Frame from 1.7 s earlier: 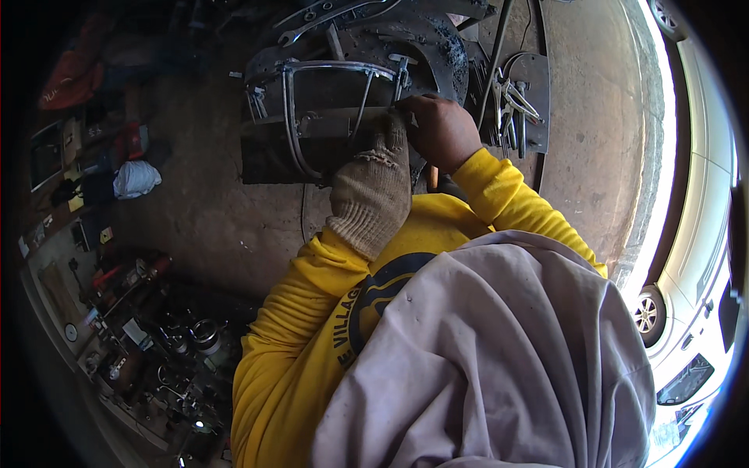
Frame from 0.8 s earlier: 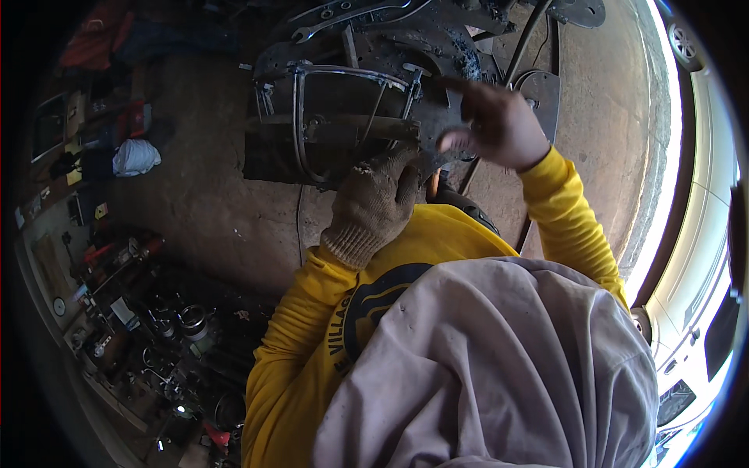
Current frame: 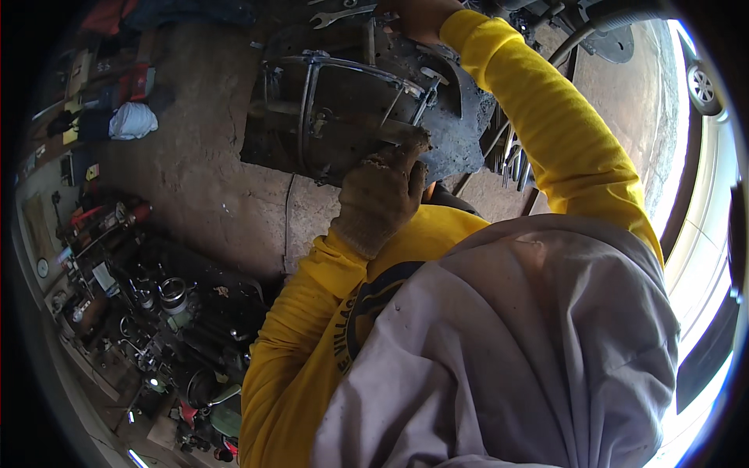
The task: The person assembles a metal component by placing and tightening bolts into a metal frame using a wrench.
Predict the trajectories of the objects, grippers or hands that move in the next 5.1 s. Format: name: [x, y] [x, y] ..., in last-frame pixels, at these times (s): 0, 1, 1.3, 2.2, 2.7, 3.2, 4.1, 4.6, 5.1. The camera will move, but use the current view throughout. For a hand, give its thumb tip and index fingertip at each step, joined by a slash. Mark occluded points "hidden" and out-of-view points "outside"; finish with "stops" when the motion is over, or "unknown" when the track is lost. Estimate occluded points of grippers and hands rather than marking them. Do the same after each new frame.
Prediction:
metal hammer with wedge-shaped head: [370, 42] [435, 29] [493, 63] [451, 125] [458, 94] [449, 92] [387, 53] [358, 38] [358, 38]
left hand: [418, 167]/[418, 141] [424, 162]/[425, 138] [429, 162]/[428, 136] [425, 160]/[420, 139] [429, 159]/[422, 136] [430, 157]/[423, 135] [433, 160]/[424, 138] [444, 200]/[436, 180] [444, 220]/[413, 152]
right hand: [391, 25]/[384, 18] [449, 21]/[442, 5] [519, 77]/[487, 57] [481, 142]/[477, 129] [479, 126]/[475, 119] [476, 124]/[475, 119] [414, 37]/[408, 32] [439, 109]/[425, 82] [442, 197]/[433, 169]

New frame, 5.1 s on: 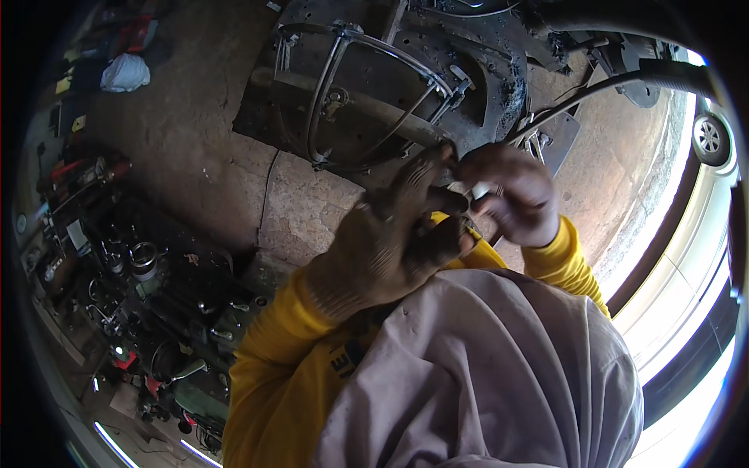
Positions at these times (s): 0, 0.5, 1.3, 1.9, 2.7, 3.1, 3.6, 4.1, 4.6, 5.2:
left hand: [466, 237]/[446, 157] [243, 71]/[226, 71] [287, 63]/[260, 64] stops
right hand: [464, 210]/[463, 180] [380, 47]/[360, 35] [349, 113]/[325, 105] [349, 111]/[333, 99] [349, 114]/[323, 102] [342, 105]/[317, 89] [345, 106]/[326, 92] [356, 117]/[336, 102] [348, 106]/[334, 93] [348, 108]/[327, 97]

